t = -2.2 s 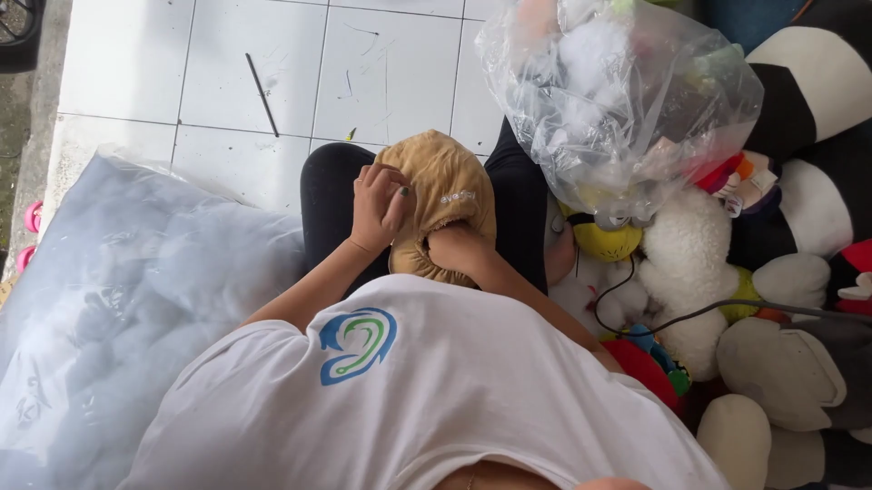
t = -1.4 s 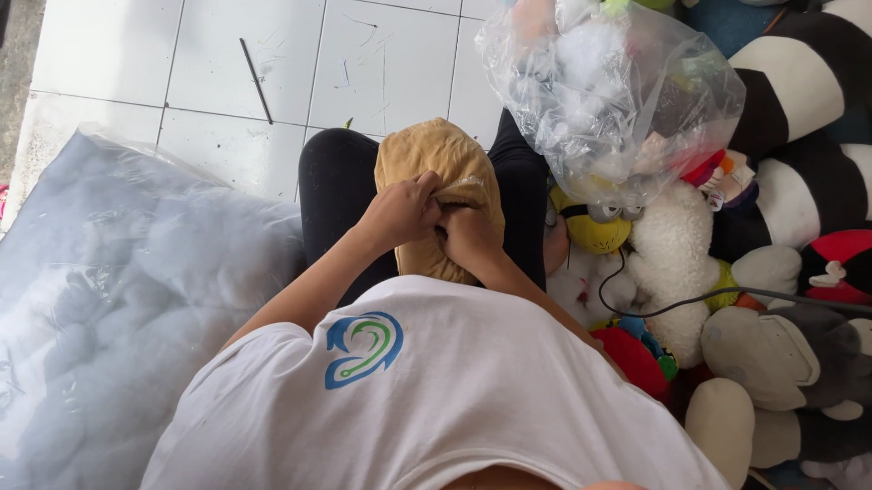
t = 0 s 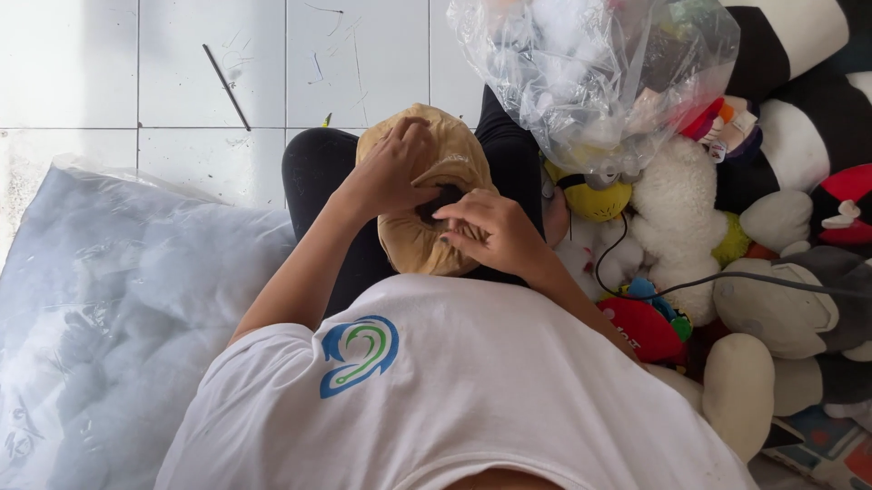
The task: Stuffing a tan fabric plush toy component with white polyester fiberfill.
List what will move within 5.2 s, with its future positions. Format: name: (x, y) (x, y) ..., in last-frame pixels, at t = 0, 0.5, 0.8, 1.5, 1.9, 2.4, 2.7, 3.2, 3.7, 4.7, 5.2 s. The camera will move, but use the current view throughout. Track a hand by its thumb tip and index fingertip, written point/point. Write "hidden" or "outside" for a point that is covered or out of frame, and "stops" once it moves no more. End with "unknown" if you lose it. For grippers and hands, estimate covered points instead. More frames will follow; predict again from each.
large white fiberfill clump: (599, 255) (599, 255) (609, 260) (587, 265) (621, 236) (593, 191) (585, 219) (601, 244) (593, 244) stops
small white fiberfill wad: hidden hidden hidden hidden hidden hidden hidden (529, 167) (503, 174) (429, 173) (418, 173)
left hand: (436, 203)/(429, 161) (448, 207)/(447, 162) (444, 215)/(446, 167) (447, 213)/(446, 168) (548, 221)/(561, 182) (574, 195)/(578, 178) (566, 213)/(572, 202) (534, 178)/(540, 167) (521, 163)/(518, 161) (451, 179)/(443, 171) (444, 175)/(433, 165)
right hand: (447, 239)/(441, 221) (585, 256)/(615, 215) (575, 251)/(577, 235) (581, 254)/(585, 240) (641, 226)/(635, 214) (568, 232)/(609, 163) (592, 228)/(589, 218) (591, 258)/(611, 227) (523, 184)/(527, 160) (463, 155)/(463, 152) (435, 176)/(433, 164)

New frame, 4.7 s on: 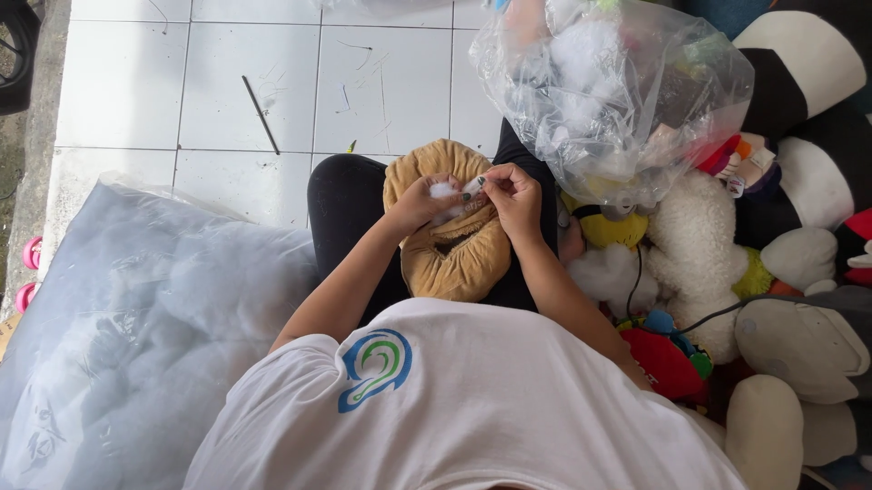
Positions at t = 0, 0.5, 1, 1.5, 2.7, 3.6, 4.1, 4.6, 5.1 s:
small white fiberfill wad: (450, 196) (438, 195) (429, 192) (416, 184) (441, 189) stops
left hand: (470, 202)/(463, 195) (464, 199)/(454, 188) (448, 193)/(451, 188) (420, 179)/(418, 170) (463, 191)/(464, 182) (467, 189)/(468, 182) (467, 188)/(466, 174) (461, 180)/(461, 180) (464, 188)/(465, 182)
right hand: (483, 180)/(483, 177) (455, 199)/(453, 188) (462, 192)/(461, 188) (468, 189)/(469, 187) (466, 191)/(469, 175) (465, 191)/(470, 189) (466, 188)/(467, 178) (469, 187)/(471, 183) (463, 195)/(467, 190)

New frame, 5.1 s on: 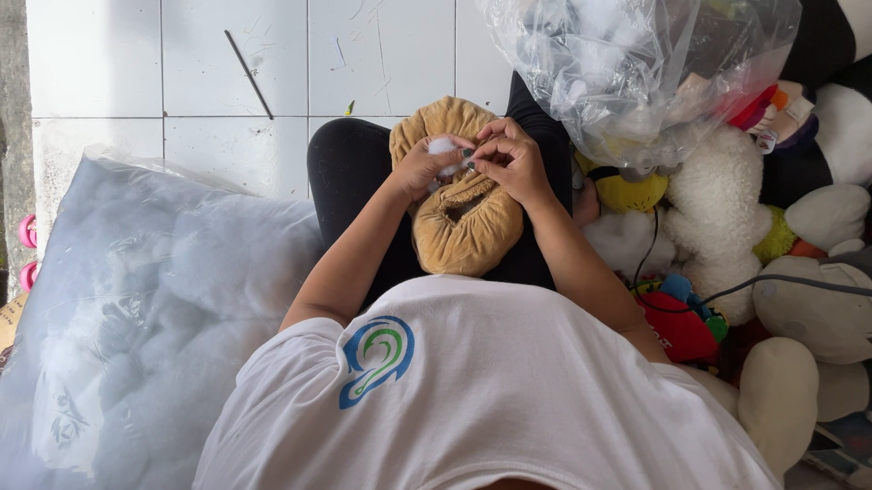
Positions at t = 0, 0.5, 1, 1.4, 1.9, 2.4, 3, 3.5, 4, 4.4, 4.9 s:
right hand: (471, 161)/(475, 154) (477, 154)/(480, 150) (473, 156)/(476, 142) (484, 147)/(486, 144) (476, 153)/(480, 148) (481, 146)/(486, 145) (475, 152)/(480, 149) (482, 145)/(486, 142) (474, 155)/(477, 152) (474, 156)/(480, 153) (479, 151)/(486, 150)

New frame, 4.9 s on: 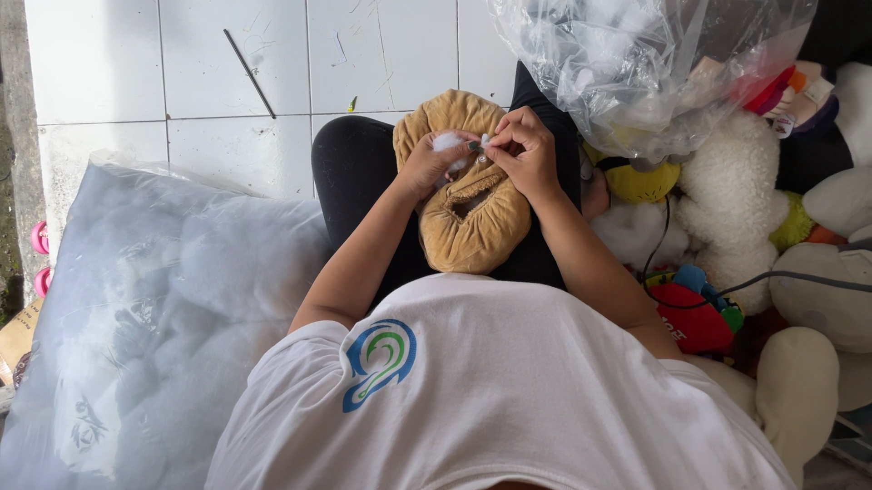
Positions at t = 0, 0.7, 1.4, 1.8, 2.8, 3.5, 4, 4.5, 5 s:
tan fabric plush piece: (462, 185) (462, 185) (462, 185) (463, 175) (455, 160) (460, 168) stops
small white fiberfill wad: (450, 147) (449, 146) (462, 158) (455, 172) (471, 171) (457, 164) (446, 187) (444, 195) (437, 191)
left hand: (480, 146)/(477, 140) (481, 150)/(476, 143) (496, 172)/(483, 142) (462, 186)/(454, 160) (475, 181)/(473, 162) (466, 181)/(461, 146) (457, 204)/(439, 175) (453, 205)/(442, 197) (446, 212)/(443, 193)
right hand: (483, 145)/(489, 143) (476, 156)/(481, 151) (493, 146)/(498, 146) (507, 173)/(515, 173) (437, 190)/(437, 190) (431, 197)/(440, 192) (445, 207)/(461, 202) stops

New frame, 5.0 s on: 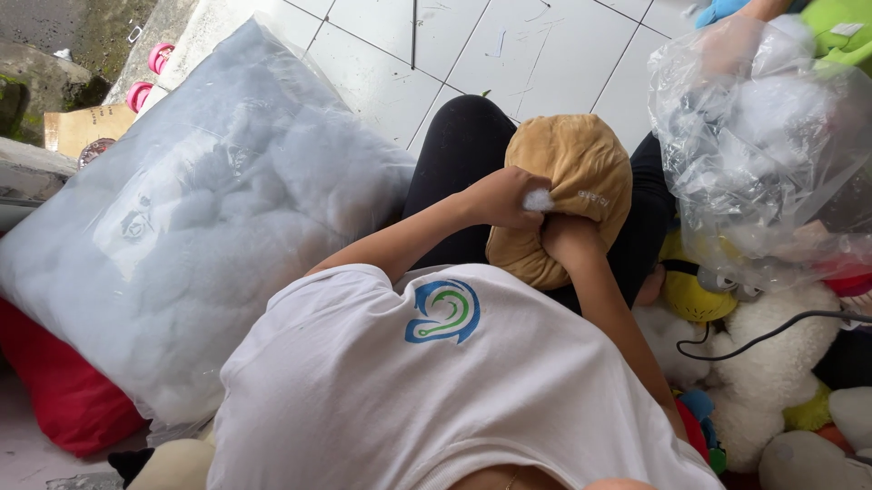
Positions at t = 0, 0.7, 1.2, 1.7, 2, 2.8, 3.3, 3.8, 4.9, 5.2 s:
small white fiberfill wad: (538, 200) (567, 160) (579, 199) (545, 196) (538, 189) (530, 185) (530, 183) (520, 191) (531, 182) (524, 178)
left hand: (537, 222)/(541, 205) (591, 182)/(584, 165) (595, 195)/(596, 190) (566, 208)/(568, 200) (564, 208)/(558, 197) (556, 194)/(560, 189) (554, 183)/(544, 191) (548, 158)/(555, 190) (555, 194)/(561, 188) (554, 167)/(561, 186)
right hand: (536, 221)/(548, 226) (540, 244)/(536, 247) (570, 206)/(591, 179) (562, 206)/(562, 202) (549, 209)/(552, 194) (562, 201)/(560, 202) (562, 198)/(560, 202) (596, 188)/(600, 190) (555, 195)/(560, 190) (576, 192)/(578, 191)

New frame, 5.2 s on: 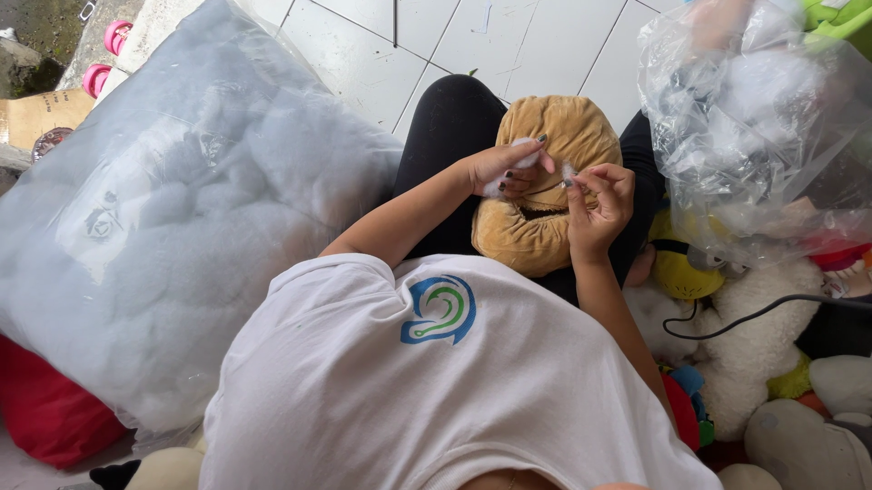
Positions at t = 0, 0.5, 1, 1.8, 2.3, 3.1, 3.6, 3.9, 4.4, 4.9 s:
small white fiberfill wad: (514, 162) (519, 171) (527, 168) (525, 167) (524, 168) (525, 169) (531, 169) (537, 170) stops
left hand: (545, 150)/(552, 169) (544, 184)/(557, 176) (551, 185)/(560, 172) (549, 183)/(554, 177) (550, 174)/(553, 178) (550, 179)/(556, 173) (560, 177)/(558, 174) (563, 181)/(560, 176) (566, 171)/(567, 166) (568, 171)/(572, 170)
right hand: (569, 176)/(571, 175) (564, 174)/(569, 178) (559, 175)/(558, 176) (553, 181)/(551, 166) (563, 176)/(565, 177) (567, 174)/(570, 176) (566, 180)/(573, 172) (562, 184)/(574, 168) (577, 168)/(577, 167) (568, 169)/(569, 172)

